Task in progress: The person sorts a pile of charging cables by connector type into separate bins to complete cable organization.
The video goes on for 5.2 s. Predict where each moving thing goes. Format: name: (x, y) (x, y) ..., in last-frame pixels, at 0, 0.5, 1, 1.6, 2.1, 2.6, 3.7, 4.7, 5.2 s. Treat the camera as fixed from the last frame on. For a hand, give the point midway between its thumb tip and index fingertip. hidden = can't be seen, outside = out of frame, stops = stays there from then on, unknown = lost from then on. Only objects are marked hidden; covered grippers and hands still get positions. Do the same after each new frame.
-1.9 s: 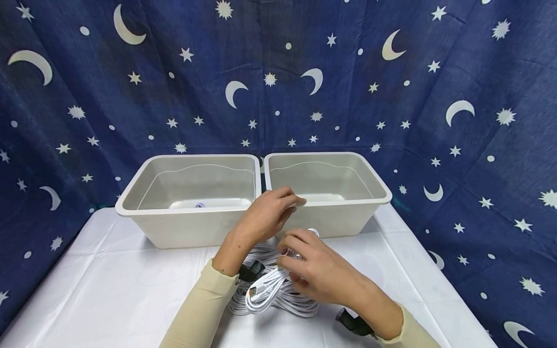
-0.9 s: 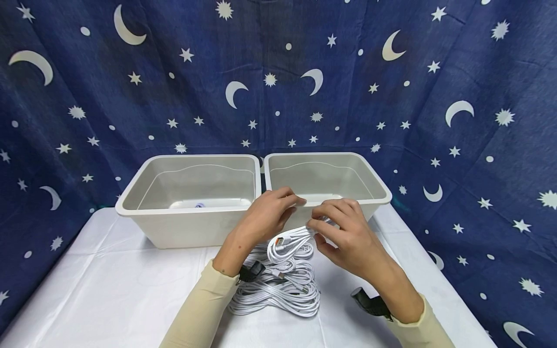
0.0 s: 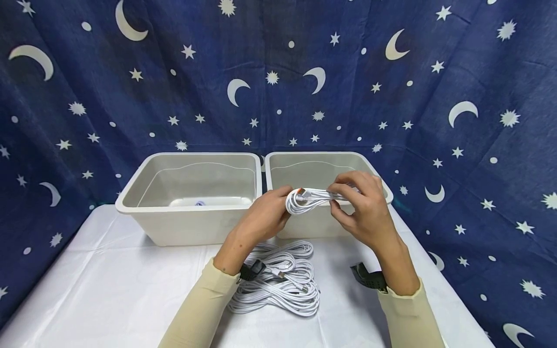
coiled white cable with orange connector: (324, 197) (326, 180) (324, 182) hidden hidden hidden hidden hidden hidden
right hand: (333, 196) (337, 181) (334, 183) (334, 183) (330, 189) (318, 203) (294, 243) (266, 266) (262, 273)

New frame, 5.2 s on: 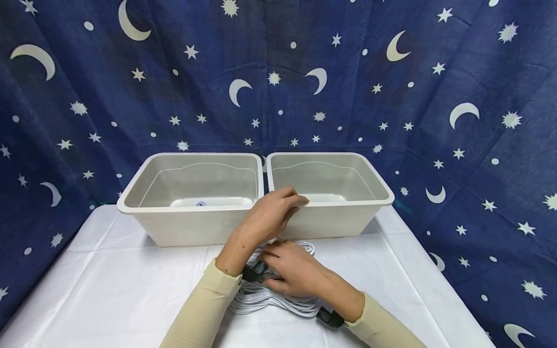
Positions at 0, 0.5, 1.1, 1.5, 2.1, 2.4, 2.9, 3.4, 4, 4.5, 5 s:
coiled white charging cable: hidden (278, 274) (278, 274) (280, 270) (285, 261) (294, 255) (307, 252) (324, 234) (338, 202) (337, 187) (329, 188)
right hand: (263, 274) (267, 271) (268, 270) (275, 264) (287, 257) (297, 254) (317, 250) (340, 231) (354, 201) (350, 187) (344, 187)

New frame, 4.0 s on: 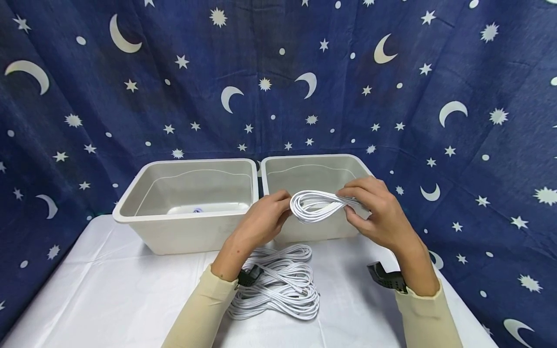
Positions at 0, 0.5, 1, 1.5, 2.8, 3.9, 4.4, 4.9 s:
coiled white charging cable: (330, 203) (329, 189) (323, 190) hidden hidden hidden hidden hidden
right hand: (345, 201) (342, 187) (337, 188) (335, 191) (306, 232) (279, 282) (275, 296) (268, 298)

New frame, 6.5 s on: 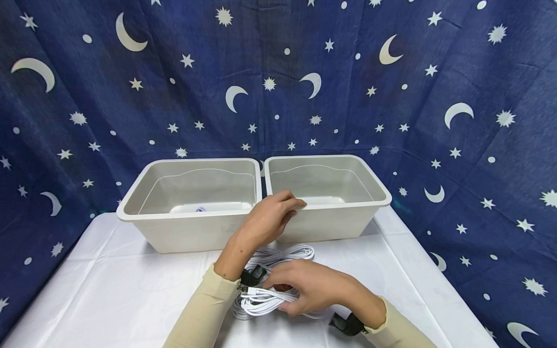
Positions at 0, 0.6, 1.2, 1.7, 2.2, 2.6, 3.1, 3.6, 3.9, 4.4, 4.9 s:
coiled white charging cable: (281, 299) (293, 287) (305, 265) (317, 234) (326, 204) (332, 194) (323, 195) hidden hidden hidden hidden
right hand: (274, 304) (292, 286) (305, 265) (313, 235) (327, 204) (331, 191) (329, 189) (325, 200) (319, 211) (314, 224) (301, 240)

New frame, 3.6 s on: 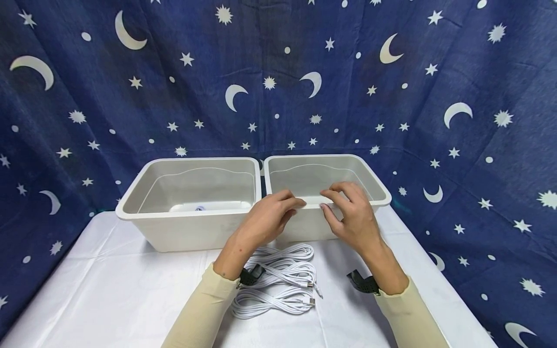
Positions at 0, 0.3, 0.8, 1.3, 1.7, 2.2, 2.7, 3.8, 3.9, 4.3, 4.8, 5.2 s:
coiled white charging cable: (280, 276) (280, 276) (280, 276) (280, 276) (280, 276) (280, 276) (280, 276) (280, 276) (280, 276) (285, 272) (295, 266) (302, 258)
right hand: (324, 199) (318, 210) (313, 223) (301, 239) (292, 254) (282, 269) (278, 280) (280, 279) (280, 279) (287, 274) (296, 266) (305, 260)

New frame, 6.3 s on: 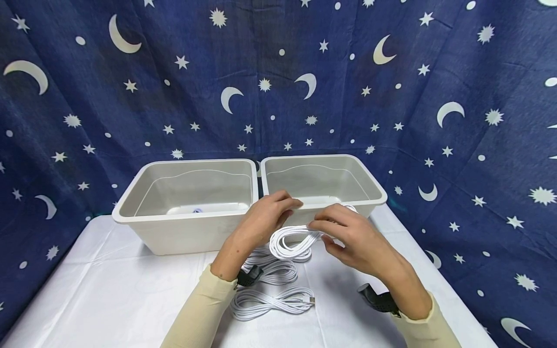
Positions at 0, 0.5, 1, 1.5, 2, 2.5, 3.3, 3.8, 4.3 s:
coiled white charging cable: (312, 233) (319, 214) (326, 195) (325, 193) hidden hidden hidden hidden hidden
right hand: (320, 233) (327, 215) (335, 197) (334, 193) (331, 198) (322, 212) (303, 239) (290, 260) (281, 277)

